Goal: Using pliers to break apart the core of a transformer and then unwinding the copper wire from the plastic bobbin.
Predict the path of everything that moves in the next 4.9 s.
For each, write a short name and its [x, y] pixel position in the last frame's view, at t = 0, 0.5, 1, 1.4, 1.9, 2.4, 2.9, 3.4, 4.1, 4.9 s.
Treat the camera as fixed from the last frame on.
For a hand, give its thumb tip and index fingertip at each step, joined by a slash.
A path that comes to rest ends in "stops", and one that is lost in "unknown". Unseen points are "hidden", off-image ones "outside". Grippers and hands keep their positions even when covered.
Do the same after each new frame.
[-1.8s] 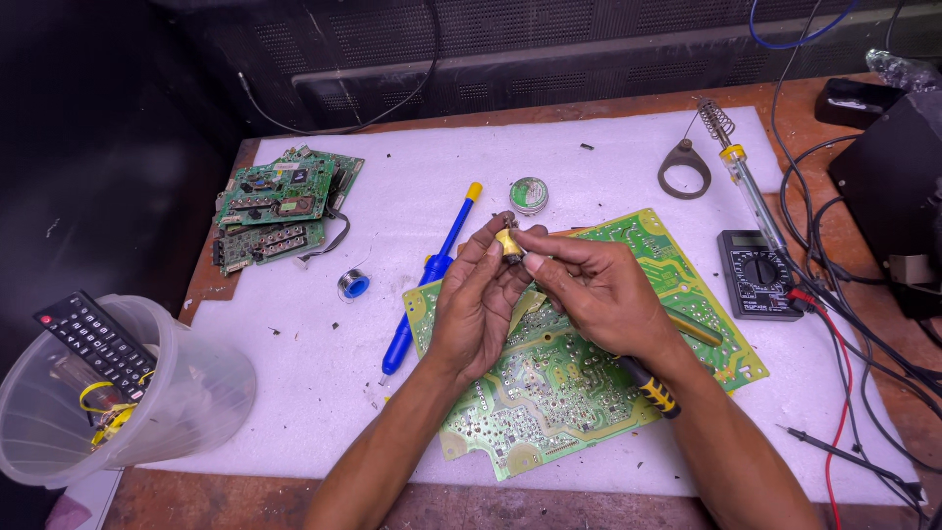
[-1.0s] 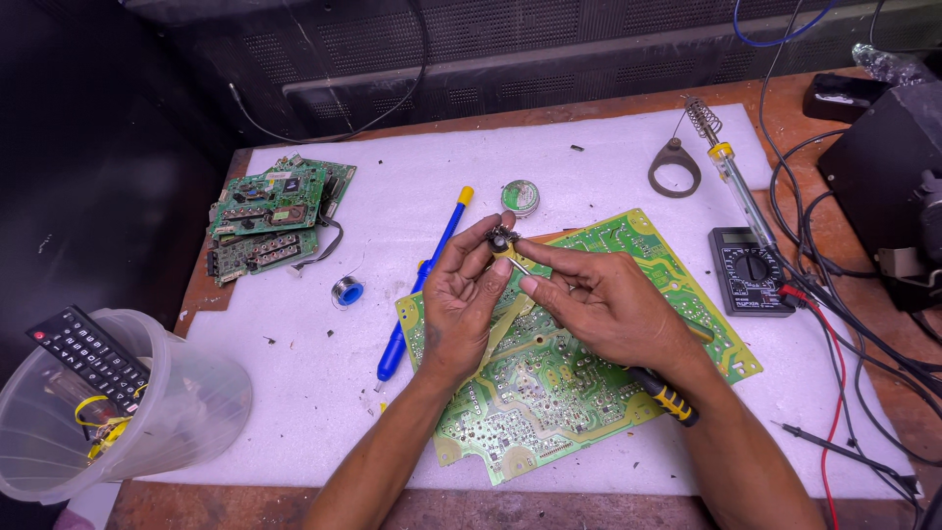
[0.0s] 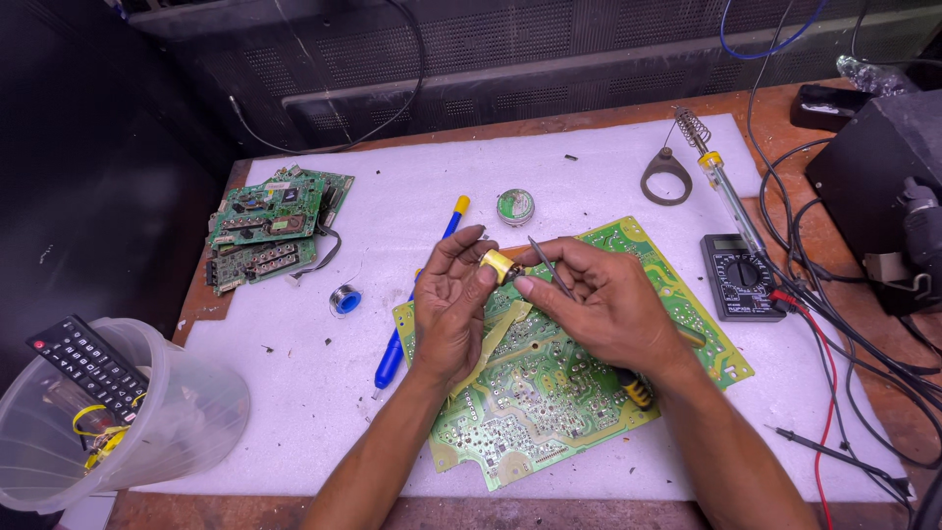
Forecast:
small yellow-taped transformer: [499, 265] [493, 255] [481, 248] stops
screwdriver with black and yellow handle: [590, 324] [576, 335] [570, 339] [566, 342] [567, 352] [570, 351] [555, 350] [564, 344] [573, 348] [572, 348]
left hand: [490, 267]/[475, 232] [478, 256]/[490, 229] [465, 251]/[476, 219] [466, 253]/[475, 217] [466, 251]/[477, 218] [468, 257]/[477, 224] [468, 262]/[463, 230] [466, 254]/[476, 222] [473, 259]/[479, 227] [462, 255]/[471, 218]
right hand: [524, 285]/[515, 257] [504, 293]/[501, 262] [512, 286]/[495, 249] [519, 290]/[503, 252] [511, 294]/[498, 257] [506, 288]/[492, 258] [502, 290]/[488, 260] [511, 278]/[486, 242] [516, 288]/[494, 261] [515, 291]/[496, 251]

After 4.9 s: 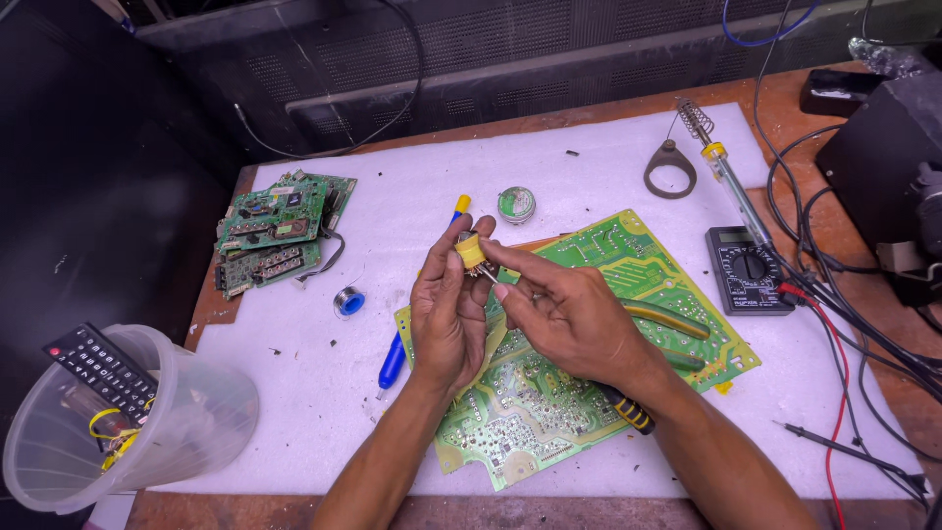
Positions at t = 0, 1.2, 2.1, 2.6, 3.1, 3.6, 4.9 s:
left hand: [455, 256]/[465, 219] [458, 264]/[465, 240] [454, 257]/[478, 231] [456, 254]/[480, 226] [451, 263]/[476, 232] stops

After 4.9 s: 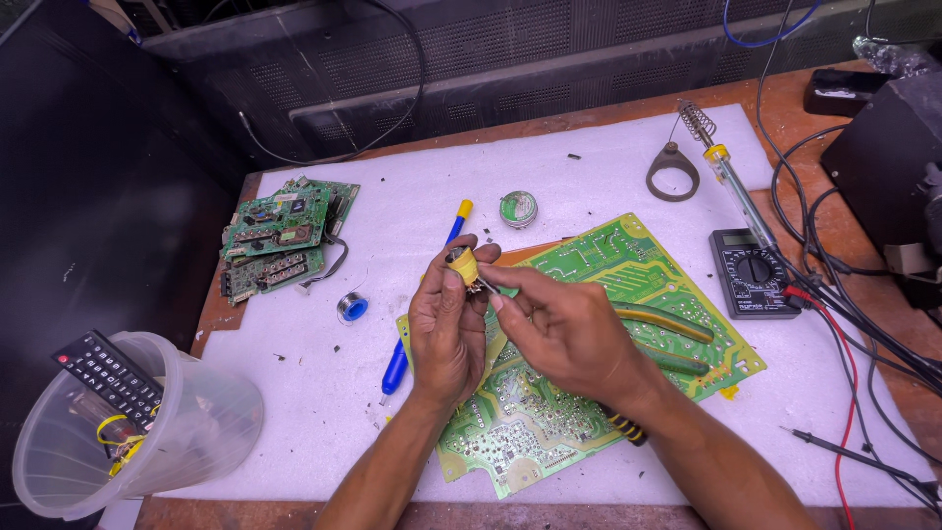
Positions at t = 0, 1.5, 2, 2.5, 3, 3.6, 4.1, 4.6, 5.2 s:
screwdriver with black and yellow handle: [562, 361] [549, 344] [557, 342] [554, 340] [549, 351] [547, 344] [549, 334] [554, 343] [555, 345]
right hand: [503, 304]/[481, 274] [495, 291]/[486, 276] [506, 290]/[485, 273] [495, 294]/[469, 283] [496, 298]/[471, 291] [493, 287]/[477, 285] [507, 284]/[487, 264] [503, 288]/[480, 267] [503, 291]/[472, 268]

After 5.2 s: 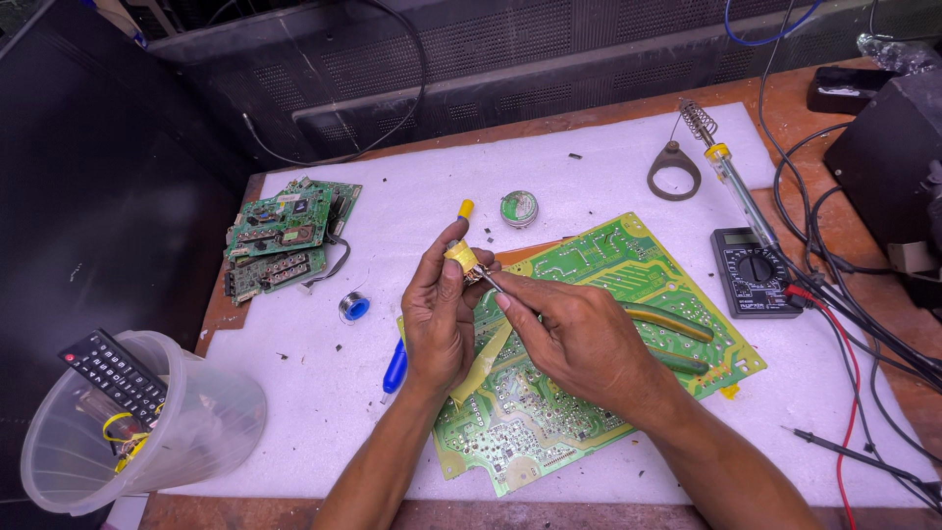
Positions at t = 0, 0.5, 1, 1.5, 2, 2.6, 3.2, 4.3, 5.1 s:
small yellow-taped transformer: [464, 259] [458, 258] [463, 263] [461, 263] [454, 271] [450, 263] [444, 295] [465, 300] [475, 299]
screwdriver with black and yellow handle: [552, 343] [541, 341] [546, 345] [563, 346] [557, 342] [543, 340] [534, 364] [553, 348] [564, 352]
left hand: [452, 262]/[460, 224] [451, 267]/[454, 228] [458, 273]/[460, 234] [456, 274]/[465, 235] [457, 285]/[452, 253] [447, 272]/[441, 241] [420, 262]/[455, 297] [454, 264]/[467, 311] [452, 262]/[470, 316]
right hand: [501, 290]/[470, 267] [493, 291]/[466, 274] [496, 292]/[478, 283] [511, 297]/[479, 289] [503, 296]/[472, 253] [488, 293]/[480, 259] [469, 320]/[454, 324] [484, 307]/[472, 294] [496, 298]/[481, 278]

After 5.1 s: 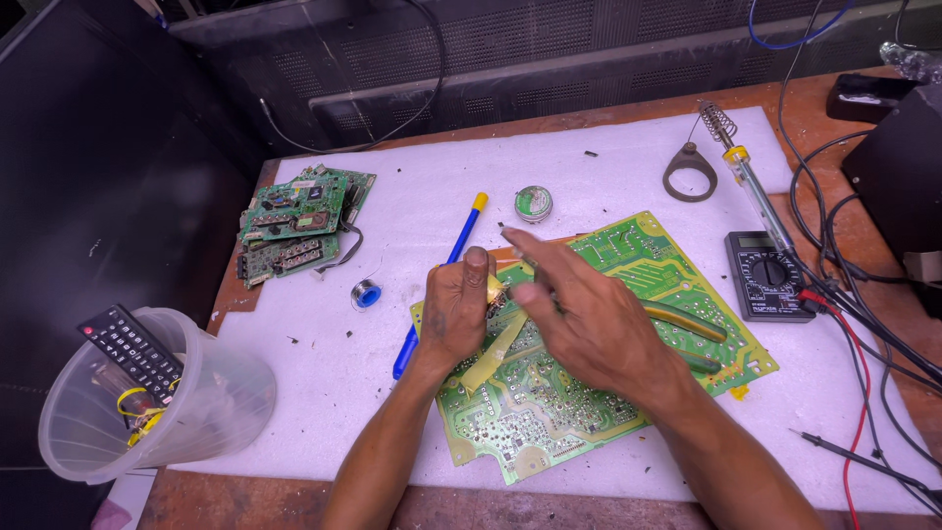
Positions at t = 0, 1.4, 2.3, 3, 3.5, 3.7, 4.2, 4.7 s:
small yellow-taped transformer: [492, 289] [481, 266] [462, 264] [501, 271] [505, 271] [500, 270] [476, 260] [476, 252]
screwdriver with black and yellow handle: [581, 343] [582, 325] [616, 316] [640, 313] [619, 315] [617, 318] [597, 315] [609, 321]
left hand: [472, 251]/[486, 306] [472, 277]/[472, 268] [452, 259]/[477, 228] [506, 282]/[499, 247] [490, 263]/[508, 241] [506, 284]/[505, 249] [457, 252]/[476, 227] [457, 241]/[486, 222]
right hand: [516, 286]/[501, 267] [526, 277]/[495, 251] [562, 274]/[556, 225] [511, 336]/[514, 234] [515, 307]/[510, 241] [514, 305]/[505, 241] [562, 269]/[541, 253] [540, 299]/[529, 290]

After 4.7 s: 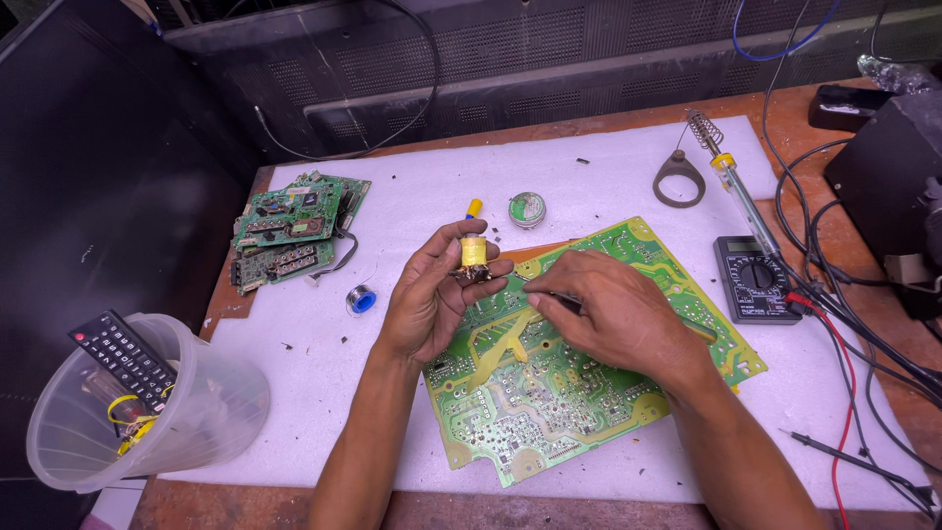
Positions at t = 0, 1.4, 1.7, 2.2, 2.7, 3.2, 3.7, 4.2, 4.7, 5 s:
small yellow-taped transformer: [473, 256] [462, 263] [457, 265] [459, 264] [457, 264] [458, 266] [455, 269] [461, 269] [456, 278] [451, 315]
screwdriver with black and yellow handle: [603, 322] [542, 346] [534, 350] [539, 349] [540, 351] [543, 352] [540, 357] [539, 357] [538, 360] [539, 372]
left hand: [454, 245]/[481, 226] [445, 249]/[466, 252] [440, 247]/[479, 242] [435, 245]/[475, 251] [432, 247]/[471, 250] [434, 247]/[473, 253] [433, 259]/[472, 252] [439, 265]/[476, 259] [433, 268]/[470, 264] [445, 280]/[469, 311]
right hand: [535, 302]/[524, 293] [495, 301]/[463, 264] [483, 309]/[452, 272] [493, 308]/[466, 259] [494, 309]/[469, 264] [489, 306]/[463, 255] [484, 309]/[462, 271] [486, 303]/[463, 283] [476, 307]/[456, 280] [486, 332]/[457, 317]

